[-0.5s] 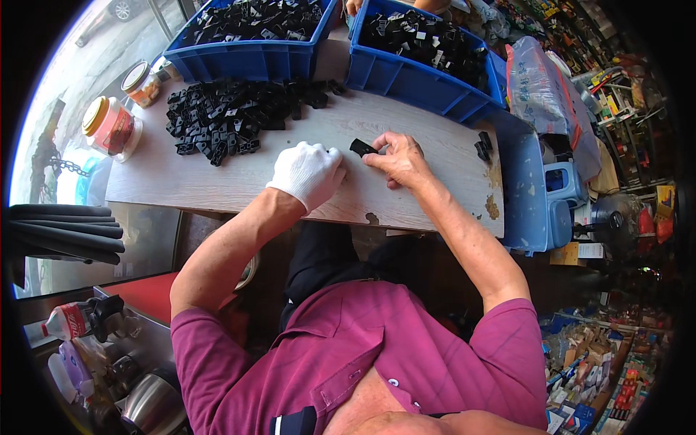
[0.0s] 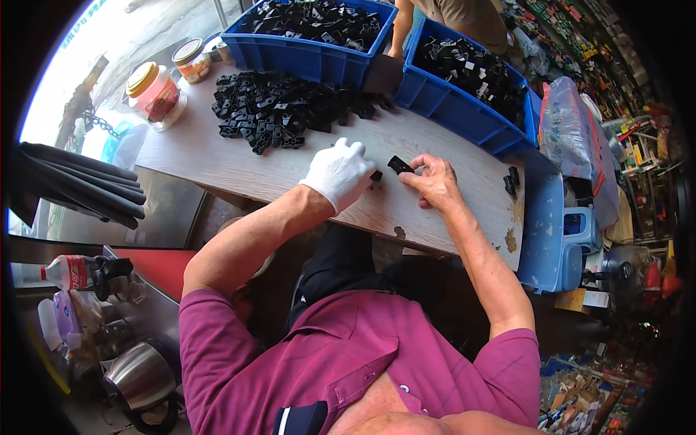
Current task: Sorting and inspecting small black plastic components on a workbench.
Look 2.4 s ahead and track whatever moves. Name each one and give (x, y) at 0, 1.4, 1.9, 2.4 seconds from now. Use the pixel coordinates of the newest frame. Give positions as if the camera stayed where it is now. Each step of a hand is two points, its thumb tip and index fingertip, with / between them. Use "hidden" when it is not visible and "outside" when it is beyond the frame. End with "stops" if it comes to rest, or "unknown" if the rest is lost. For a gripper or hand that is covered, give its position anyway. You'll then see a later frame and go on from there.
black plastic component: (513, 174) (513, 174) (533, 177) hidden
black plastic component: (509, 186) (509, 186) (526, 193) hidden
left hand: (363, 174)/(365, 167) (384, 179)/(398, 163) (381, 173)/(388, 162) (382, 172)/(386, 163)
right hand: (403, 175)/(410, 171) (401, 176)/(405, 164) (525, 184)/(528, 192) (511, 185)/(510, 186)

